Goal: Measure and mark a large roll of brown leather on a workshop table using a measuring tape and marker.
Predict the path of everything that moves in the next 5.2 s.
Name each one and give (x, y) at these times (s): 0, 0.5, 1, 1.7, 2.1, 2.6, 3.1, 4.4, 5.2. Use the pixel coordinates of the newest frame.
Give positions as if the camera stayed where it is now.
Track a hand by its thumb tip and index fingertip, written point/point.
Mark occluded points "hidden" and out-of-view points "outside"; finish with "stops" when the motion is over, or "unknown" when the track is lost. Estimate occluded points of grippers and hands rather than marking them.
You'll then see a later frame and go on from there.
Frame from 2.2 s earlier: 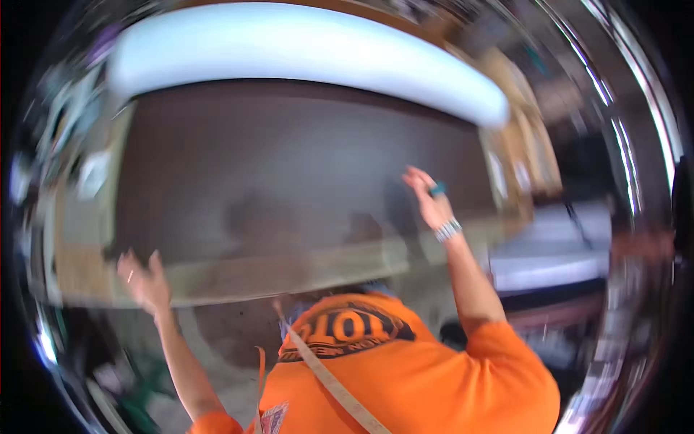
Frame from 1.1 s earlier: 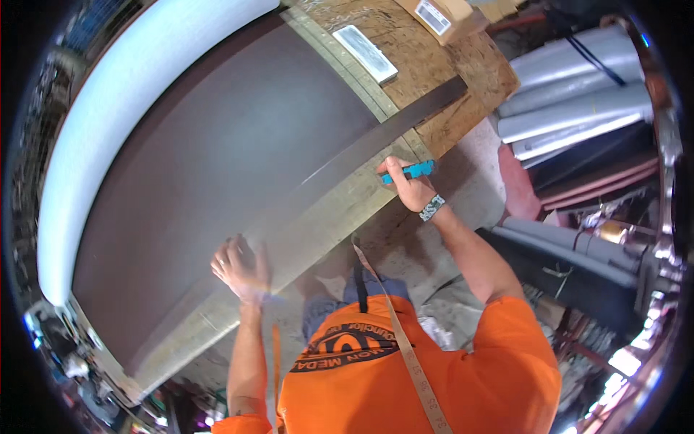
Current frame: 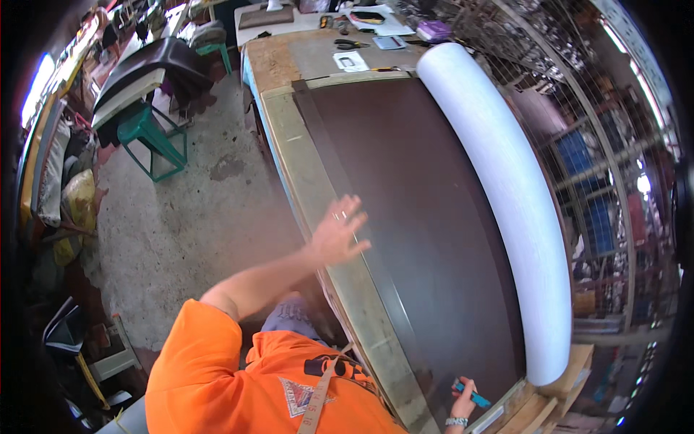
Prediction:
teal utility knife: (473, 396) (370, 124) (337, 94) (333, 97) (332, 94) (372, 191) (371, 193) (412, 303) (449, 386)
long metal ruler: (371, 271) (343, 196) (414, 296) stops
left hand: (367, 245)/(364, 214) (318, 142)/(308, 111) (319, 146)/(307, 112) (319, 150)/(307, 116) (320, 154)/(307, 116) (319, 157)/(306, 120) (362, 266)/(344, 220) (416, 384)/(403, 357) (426, 406)/(423, 391)
right hand: (474, 381)/(463, 380) (350, 111)/(348, 122) (318, 87)/(320, 96) (313, 94)/(317, 99) (315, 102)/(319, 104) (347, 180)/(351, 183) (350, 192)/(353, 195) (407, 305)/(409, 301) (438, 391)/(437, 387)

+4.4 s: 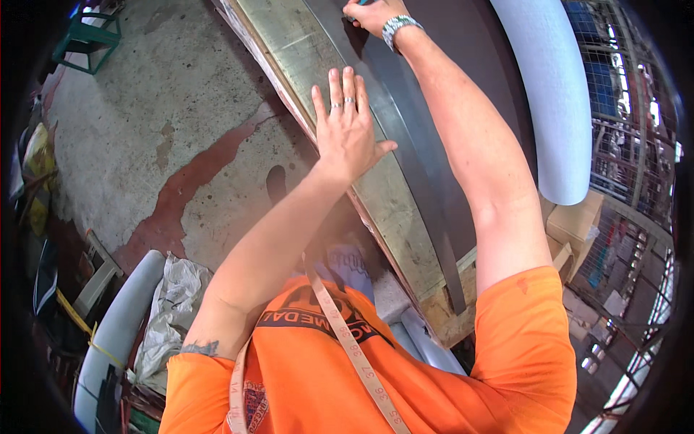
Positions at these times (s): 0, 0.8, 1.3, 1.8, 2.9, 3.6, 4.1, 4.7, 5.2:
teal utility knife: (360, 5) (449, 160) (477, 242) (489, 292) hidden hidden hidden hidden hidden
left hand: (392, 143)/(356, 77) (416, 198)/(404, 151) unknown
right hand: (351, 2)/(356, 8) (432, 166)/(430, 163) (432, 158)/(430, 149) (473, 291)/(471, 290) (427, 182)/(437, 176) outside outside outside outside

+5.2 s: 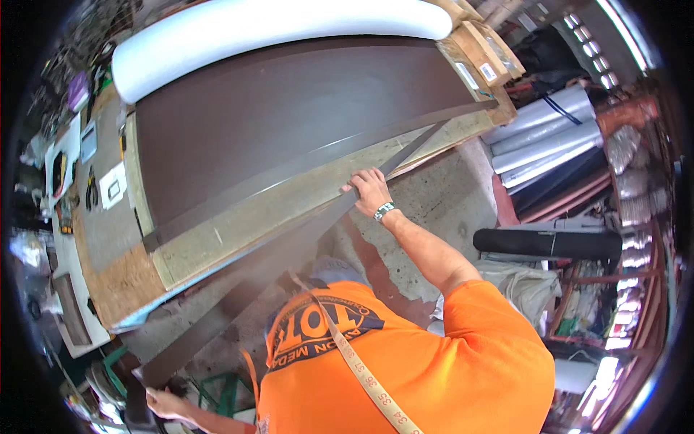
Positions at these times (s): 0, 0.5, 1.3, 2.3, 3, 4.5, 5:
long metal ruler: (314, 157) (314, 157) (314, 157) (314, 157) (314, 157) (314, 157) (376, 141)
narrow brown leather strip: (276, 255) (368, 273) (491, 256) (558, 302) (504, 302) hidden hidden
left hand: (146, 382)/(149, 384) (337, 237)/(337, 234) (489, 231)/(483, 233) (517, 280)/(515, 276) (512, 277)/(504, 274) (425, 142)/(418, 139) (405, 130)/(388, 122)
right hand: (349, 198)/(344, 178) (399, 235)/(363, 254) (496, 277)/(503, 266) (562, 307)/(561, 303) (502, 301)/(506, 302) (526, 222)/(526, 220) (481, 114)/(480, 109)

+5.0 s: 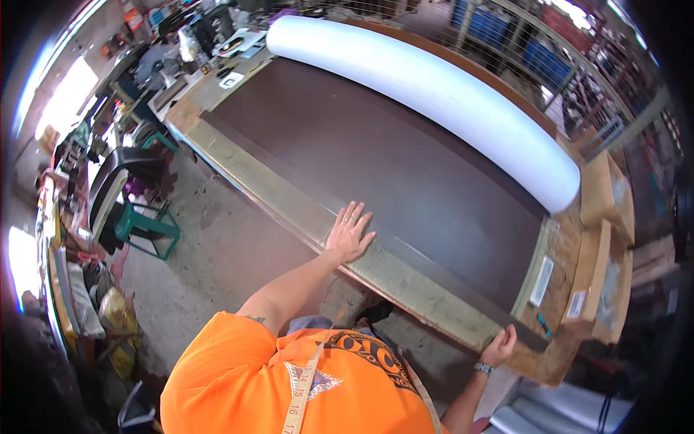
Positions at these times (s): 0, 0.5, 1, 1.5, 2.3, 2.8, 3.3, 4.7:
roll of brown leather with white backing: (439, 85) (439, 85) (439, 85) (439, 85) (439, 85) (439, 85) (434, 113) (443, 74)
long metal ruler: (363, 228) (322, 198) (309, 194) stops
left hand: (372, 234)/(367, 213) (376, 219)/(369, 206) (274, 109)/(263, 101) (249, 108)/(232, 103) (243, 111)/(228, 105) (337, 166)/(323, 145) (402, 198)/(388, 168) (410, 196)/(393, 169)
right hand: (502, 334)/(509, 328) (418, 225)/(429, 212) (411, 229)/(433, 226) (408, 226)/(431, 227) (395, 223)/(419, 223) (430, 199)/(451, 192) (494, 126)/(509, 118) (515, 77)/(523, 85)

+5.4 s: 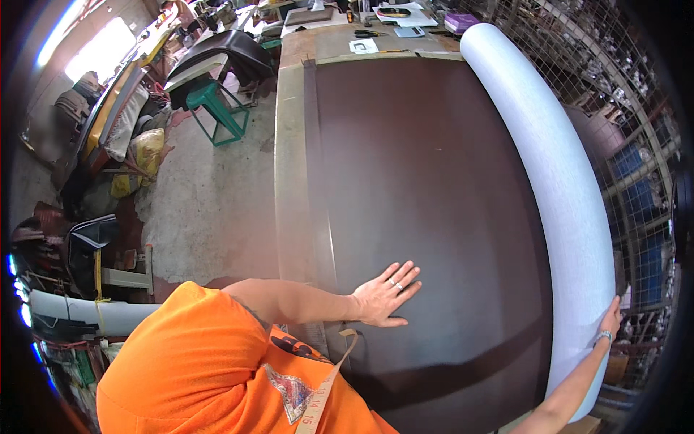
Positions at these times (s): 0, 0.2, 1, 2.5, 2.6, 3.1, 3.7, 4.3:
roll of brown leather with white backing: (564, 190) (563, 188) (561, 182) (575, 204) (571, 192) (568, 179) stops
long metal ruler: (323, 233) (323, 233) (323, 233) (323, 233) (323, 233) (323, 233) (320, 185) (343, 262)
left hand: (406, 320)/(419, 281) (406, 321)/(420, 281) (408, 320)/(420, 281) (408, 321)/(421, 282) (408, 322)/(421, 283) (349, 216)/(375, 194) (343, 81)/(339, 69) (350, 145)/(354, 161)

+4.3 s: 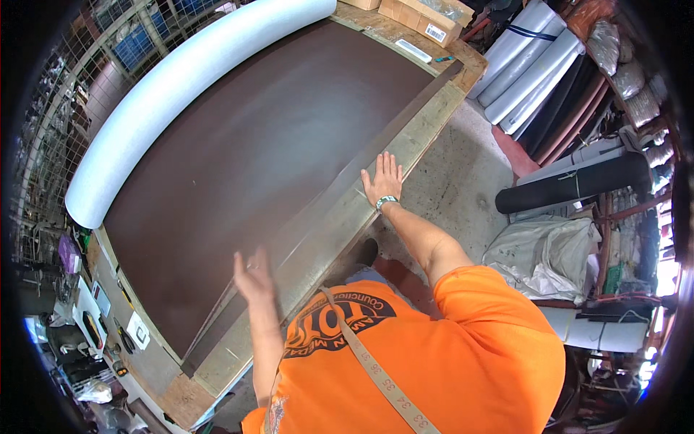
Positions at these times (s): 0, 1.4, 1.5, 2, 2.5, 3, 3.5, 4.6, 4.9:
roll of brown leather with white backing: (168, 85) (209, 51) (202, 54) (195, 68) (216, 65) (255, 72) (233, 129) (221, 73) (255, 91)
left hand: (233, 254)/(243, 246) (245, 247)/(251, 240) (233, 253)/(237, 246) (221, 267)/(228, 260) (211, 264)/(220, 263) (248, 293)/(258, 296) (284, 311)/(294, 313) (180, 354)/(182, 352) (73, 344)/(73, 336)
right hand: (365, 171)/(383, 154) (365, 118)/(351, 133) (359, 118)/(344, 133) (347, 131)/(340, 144) (341, 123)/(339, 141) (378, 145)/(376, 162) (408, 160)/(408, 174) (430, 70)/(421, 73) outside

